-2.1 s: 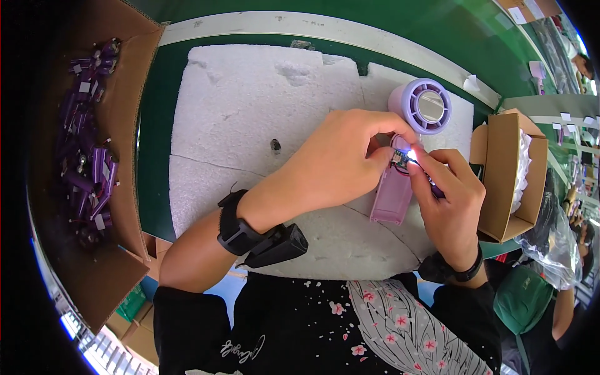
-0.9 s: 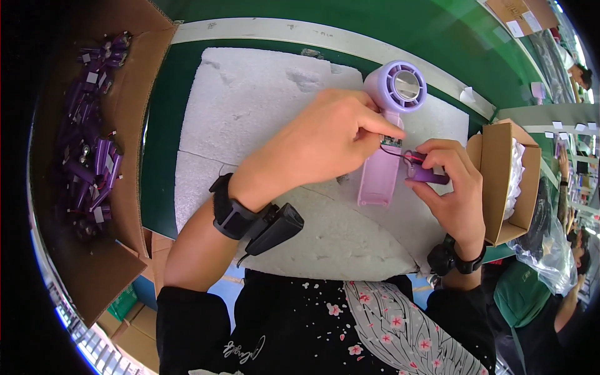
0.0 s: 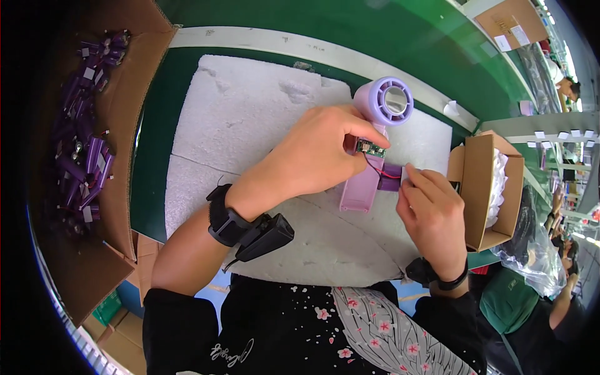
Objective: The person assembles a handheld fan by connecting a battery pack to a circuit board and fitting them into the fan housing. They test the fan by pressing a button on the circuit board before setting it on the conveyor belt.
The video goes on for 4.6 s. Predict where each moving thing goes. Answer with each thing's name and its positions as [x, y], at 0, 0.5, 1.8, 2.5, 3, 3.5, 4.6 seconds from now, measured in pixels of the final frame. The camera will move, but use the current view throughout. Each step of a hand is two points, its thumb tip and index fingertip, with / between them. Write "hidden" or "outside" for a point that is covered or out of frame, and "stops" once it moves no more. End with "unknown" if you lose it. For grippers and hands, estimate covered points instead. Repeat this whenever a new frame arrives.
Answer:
lilac handheld fan: [373, 141] [336, 171] [333, 147] [336, 142] [341, 146] [330, 153] [344, 174]
purple battery pack: [394, 177] [378, 194] [378, 213] [370, 202] [356, 190] [353, 187] [330, 224]
small green circuit board: [370, 148] [378, 148] [379, 145] [381, 152] [387, 154] hidden [387, 149]
left hand: [357, 159]/[383, 145] [367, 156]/[389, 143] [365, 156]/[388, 139] [367, 154]/[388, 141] [369, 151]/[390, 142] [370, 148]/[394, 140] [370, 178]/[394, 142]
right hand: [406, 192]/[408, 186] [419, 187]/[420, 184] [406, 227]/[400, 159] [385, 238]/[386, 168] [377, 220]/[384, 179] [379, 215]/[388, 181] [375, 177]/[384, 160]

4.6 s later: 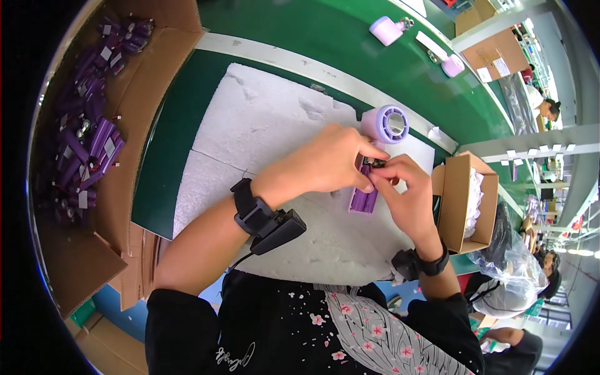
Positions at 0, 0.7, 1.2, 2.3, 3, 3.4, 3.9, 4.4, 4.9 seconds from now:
lilac handheld fan: [375, 157] [413, 36] stops
lilac handheld fan: [390, 30] [390, 30] [390, 30] [417, 43] [426, 82] [436, 162] [415, 185] [379, 172] [367, 173]
lilac handheld fan: [442, 55] [442, 55] [439, 60] [439, 74] [455, 135] [446, 202] [449, 154] [443, 177] [443, 177]
purple battery pack: [364, 194] [415, 47] stops
small green circuit board: hidden hidden hidden hidden hidden hidden hidden [364, 166] [353, 178]
left hand: [363, 187]/[383, 157] [330, 120]/[337, 84] [352, 126]/[357, 101] [346, 130]/[353, 112] [347, 130]/[353, 115] [355, 126]/[360, 113] [394, 150]/[397, 130] [360, 184]/[367, 156] [106, 163]/[87, 157]
right hand: [366, 188]/[374, 174] [411, 45]/[416, 29] [443, 71]/[449, 62] [418, 49]/[424, 57] [435, 102]/[434, 101] [440, 164]/[452, 137] [428, 182]/[426, 166] [397, 164]/[407, 134] [377, 176]/[396, 139]

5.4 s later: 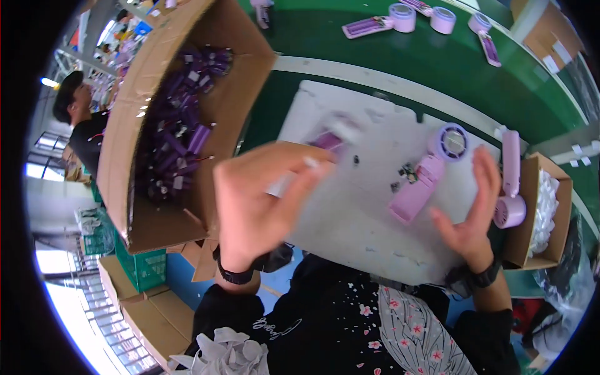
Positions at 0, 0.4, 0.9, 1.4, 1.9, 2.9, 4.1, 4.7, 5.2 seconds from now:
purple battery pack: [328, 142] [454, 190] [447, 205] [442, 224] [438, 220] [436, 222] [458, 213] [452, 209] [454, 208]
small green circuit board: [407, 172] [407, 172] [405, 174] [415, 183] [416, 185] [418, 191] [412, 177] [410, 193] [412, 177]
left hand: [318, 165]/[319, 157] [416, 174]/[425, 148] [404, 197]/[410, 179] [416, 211]/[423, 190] [415, 210]/[420, 191] [413, 208]/[422, 192] [424, 196]/[422, 189] [420, 184]/[412, 191] [408, 201]/[421, 175]
right hand: [440, 198]/[475, 152] [434, 195]/[447, 184] [433, 201]/[445, 188] [429, 216]/[440, 201] [422, 217]/[433, 200] [422, 216]/[432, 199] [430, 203]/[435, 187] [425, 203]/[430, 192] [425, 204]/[429, 195]

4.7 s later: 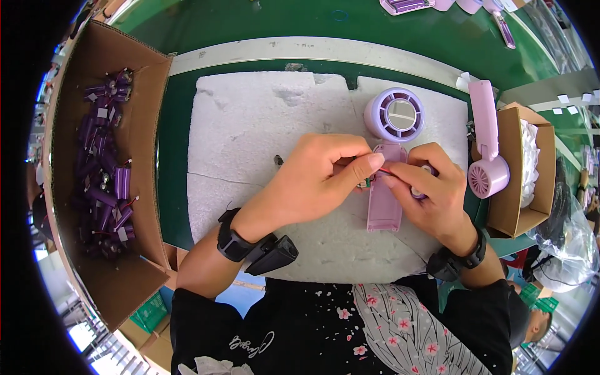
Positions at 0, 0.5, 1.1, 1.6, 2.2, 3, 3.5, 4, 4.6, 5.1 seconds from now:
small green circuit board: [366, 181] [364, 162] [367, 168] [376, 170] [388, 163] [392, 160] [393, 160] [394, 165] [391, 167] [396, 174]
left hand: [376, 164]/[369, 172] [365, 188]/[375, 154] [360, 188]/[373, 160] [353, 180]/[386, 158] [361, 176]/[382, 152] [362, 169]/[380, 153] [364, 168]/[382, 153] [374, 178]/[390, 152] [370, 171]/[391, 147] [372, 171]/[398, 164]
right hand: [387, 181]/[391, 169] [388, 183]/[390, 172] [386, 184]/[390, 176] [386, 191]/[390, 182] [385, 185]/[394, 154] [386, 173]/[393, 146] [387, 169]/[393, 143] [401, 170]/[405, 152] [399, 175]/[405, 159] [399, 193]/[404, 167]

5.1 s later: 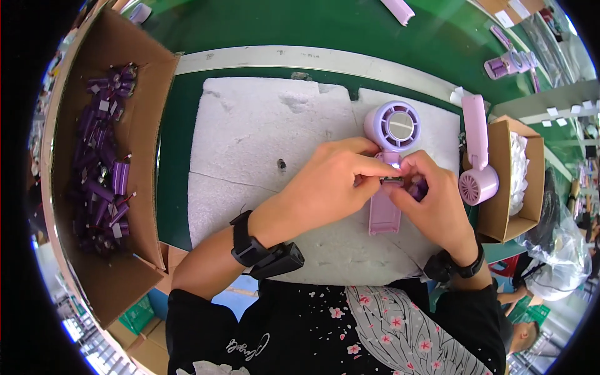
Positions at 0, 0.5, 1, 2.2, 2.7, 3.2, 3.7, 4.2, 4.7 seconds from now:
lilac handheld fan: [389, 165] [366, 142] [341, 141] [335, 138] [359, 145] stops
purple battery pack: [416, 187] [402, 174] [366, 167] [364, 164] [392, 174] [392, 171] [402, 171] [399, 186] [394, 213]
small green circuit board: [392, 179] [364, 148] [334, 146] [328, 142] [356, 148] [359, 144] [361, 146] stops
left hand: [369, 176]/[395, 169] [349, 157]/[374, 142] [317, 159]/[338, 143] [312, 153]/[330, 134] [341, 158]/[361, 144] [345, 156]/[365, 140] [348, 157]/[369, 141] [349, 156]/[370, 138] [353, 162]/[369, 138]
right hand: [394, 198]/[400, 173] [407, 190]/[405, 163] [381, 190]/[384, 183] [381, 191]/[383, 182] [413, 184]/[417, 176] [408, 184]/[414, 178] [539, 168]/[539, 160] [394, 194]/[394, 157] [406, 255]/[376, 165]

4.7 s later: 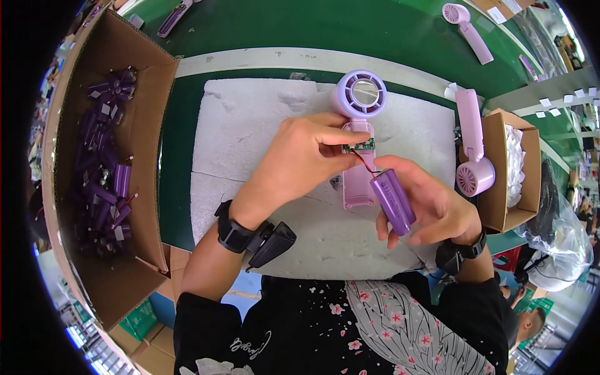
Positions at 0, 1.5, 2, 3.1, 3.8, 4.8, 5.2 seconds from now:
lilac handheld fan: [359, 138] [362, 144] [366, 142] [381, 99] [400, 3] stops
lilac handheld fan: [472, 143] [472, 143] [472, 143] [472, 143] [458, 119] [397, 125] [414, 127]
purple battery pack: [393, 202] [363, 187] [366, 184] [379, 132] [400, 14] stops
purple battery pack: hidden hidden hidden hidden hidden [133, 170] [138, 140]
small green circuit board: hidden hidden hidden hidden [436, 102] [374, 117] [374, 117]
left hand: [352, 157]/[366, 134] [345, 157]/[374, 140] [352, 161]/[368, 141] [368, 165]/[379, 115] [354, 127]/[352, 91] [141, 177]/[131, 156] [156, 140]/[139, 116]
right hand: [407, 242]/[374, 159] [373, 215]/[370, 186] [370, 209]/[376, 178] [376, 152]/[386, 110] [451, 144]/[456, 127] [380, 174]/[382, 170] [400, 169]/[394, 158]

